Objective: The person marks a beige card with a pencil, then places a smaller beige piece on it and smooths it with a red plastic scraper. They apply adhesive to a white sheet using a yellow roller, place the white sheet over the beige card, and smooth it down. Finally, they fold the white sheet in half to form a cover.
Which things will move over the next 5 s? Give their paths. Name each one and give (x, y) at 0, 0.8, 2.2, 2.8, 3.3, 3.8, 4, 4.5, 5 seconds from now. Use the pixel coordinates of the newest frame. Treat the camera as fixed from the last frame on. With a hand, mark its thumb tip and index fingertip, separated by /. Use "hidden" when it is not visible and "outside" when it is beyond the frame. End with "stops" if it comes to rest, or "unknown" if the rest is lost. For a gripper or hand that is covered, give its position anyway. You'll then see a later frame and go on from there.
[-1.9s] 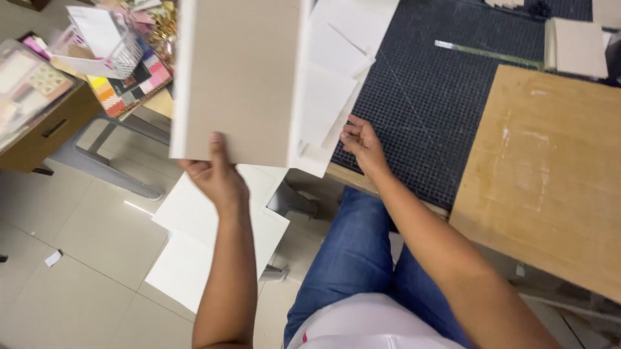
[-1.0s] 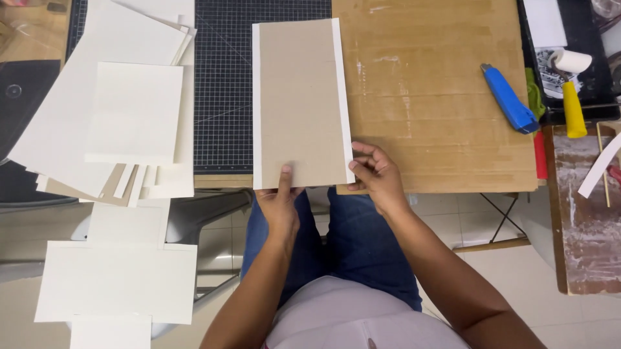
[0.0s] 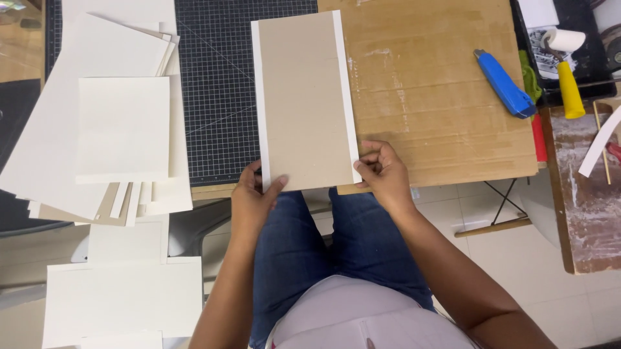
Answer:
thin dark-handled brush: hidden outside (578, 2) (585, 15) (601, 24) (599, 31) (587, 35) (523, 19) (358, 56)
left hand: (284, 180)/(262, 166) (293, 122)/(283, 92) (299, 117)/(287, 92) (299, 118)/(286, 93) (299, 118)/(286, 93) (299, 117)/(283, 90) (300, 119)/(282, 92) (307, 110)/(291, 85) (314, 113)/(303, 84)
right hand: (357, 165)/(364, 146) outside outside (591, 11)/(582, 16) (604, 16)/(591, 24) (590, 29)/(581, 32) (585, 29)/(579, 34) (538, 8)/(539, 16) (355, 51)/(355, 58)

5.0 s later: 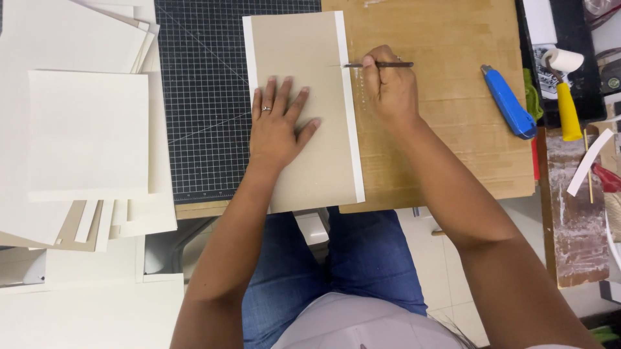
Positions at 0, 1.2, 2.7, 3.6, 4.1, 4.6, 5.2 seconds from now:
thin dark-handled brush: (374, 65) (375, 77) (587, 51) (398, 130) (387, 104) (375, 99) (382, 115)
right hand: (371, 60)/(369, 66) (368, 70)/(368, 80) (591, 42)/(578, 54) (387, 123)/(382, 127) (378, 97)/(371, 101) (371, 93)/(369, 108) (372, 108)/(367, 113)

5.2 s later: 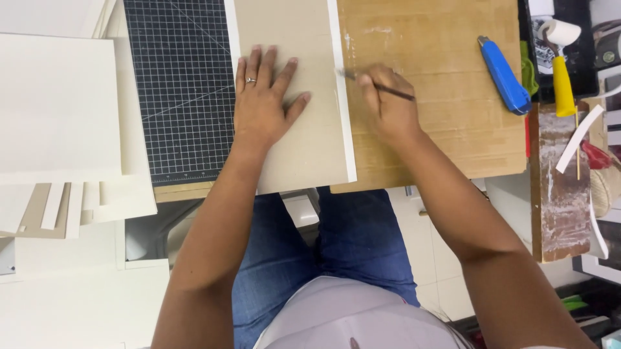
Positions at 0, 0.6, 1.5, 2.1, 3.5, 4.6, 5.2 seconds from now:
large beige card with white edges and back: (292, 81) (292, 81) (292, 81) (292, 81) (292, 81) (292, 82) (295, 95)
thin dark-handled brush: (376, 85) (374, 53) (372, 71) (381, 98) (438, 28) (592, 77) hidden
left hand: (309, 95)/(294, 60) (308, 95)/(294, 60) (310, 94)/(296, 59) (309, 94)/(295, 59) (309, 94)/(300, 61) (261, 201)/(242, 190) (265, 172)/(263, 162)
right hand: (367, 76)/(361, 84) (366, 46)/(360, 54) (359, 62)/(361, 71) (363, 113)/(367, 110) (450, 23)/(438, 34) (620, 86)/outside outside

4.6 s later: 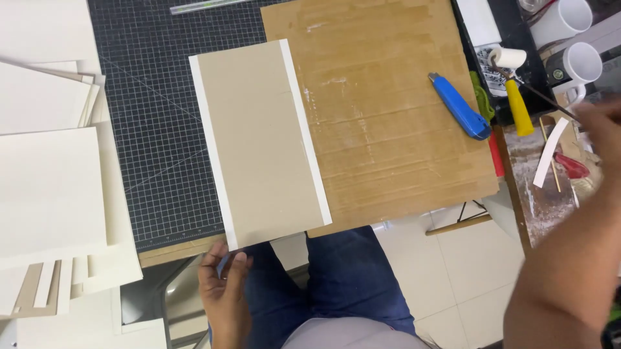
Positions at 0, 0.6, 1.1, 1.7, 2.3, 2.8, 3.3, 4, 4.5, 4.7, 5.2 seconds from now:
large beige card with white edges and back: (260, 141) (266, 152) (195, 147) (162, 159) (168, 156) stops
small beige card: hidden outside outside (307, 12) (247, 137) (245, 137) (242, 138) stops
left hand: (239, 259)/(221, 248) (240, 229)/(240, 218) (158, 226)/(158, 219) (123, 246)/(115, 237) (180, 142)/(177, 121) (203, 143)/(197, 122) (207, 147)/(204, 128) (214, 150)/(206, 130) stops
right hand: (572, 104)/(578, 115) outside unknown

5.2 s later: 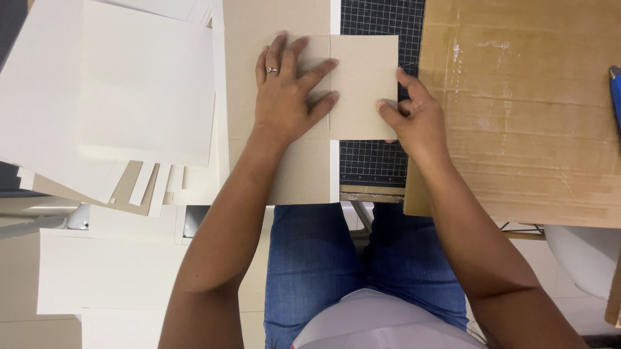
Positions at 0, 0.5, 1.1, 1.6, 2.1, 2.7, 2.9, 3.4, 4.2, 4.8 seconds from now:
left hand: (337, 95)/(332, 63) (340, 104)/(337, 64) (338, 109)/(337, 64) (339, 109)/(338, 64) (331, 113)/(328, 95) (334, 114)/(325, 90) (333, 114)/(327, 77) (332, 113)/(335, 75) (335, 116)/(334, 85) (336, 178)/(337, 153)
right hand: (380, 104)/(397, 70) (365, 109)/(397, 71) (358, 75)/(356, 48) (338, 79)/(330, 38) (335, 77)/(332, 39) (366, 109)/(409, 78) (358, 109)/(395, 83) (350, 123)/(389, 82) (343, 69)/(327, 42) (330, 98)/(330, 44)

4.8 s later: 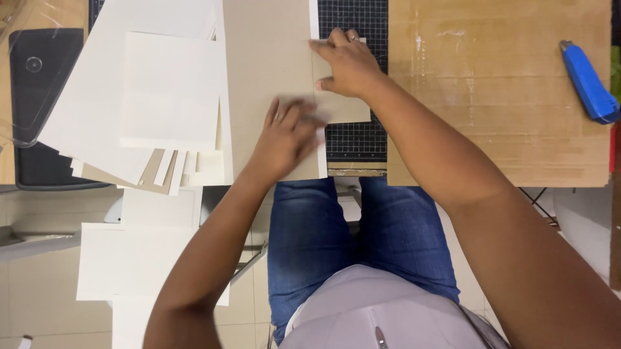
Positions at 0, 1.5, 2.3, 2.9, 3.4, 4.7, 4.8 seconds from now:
large beige card with white edges and back: (271, 81) (246, 62) (280, 45) (288, 67) stops
small beige card: (342, 81) (322, 52) (349, 43) (356, 63) stops
red plastic scraper: hidden outside outside (334, 75) (323, 59) (335, 59) (336, 89)
left hand: (323, 147)/(322, 125) outside (296, 57)/(300, 44) (310, 64)/(303, 31) (299, 62)/(299, 21) (303, 67)/(313, 29) (301, 67)/(311, 29)
right hand: (317, 86)/(313, 41) (617, 165)/outside (614, 229)/outside (338, 89)/(336, 63) (337, 66)/(324, 50) (352, 69)/(334, 47) (357, 99)/(337, 79)

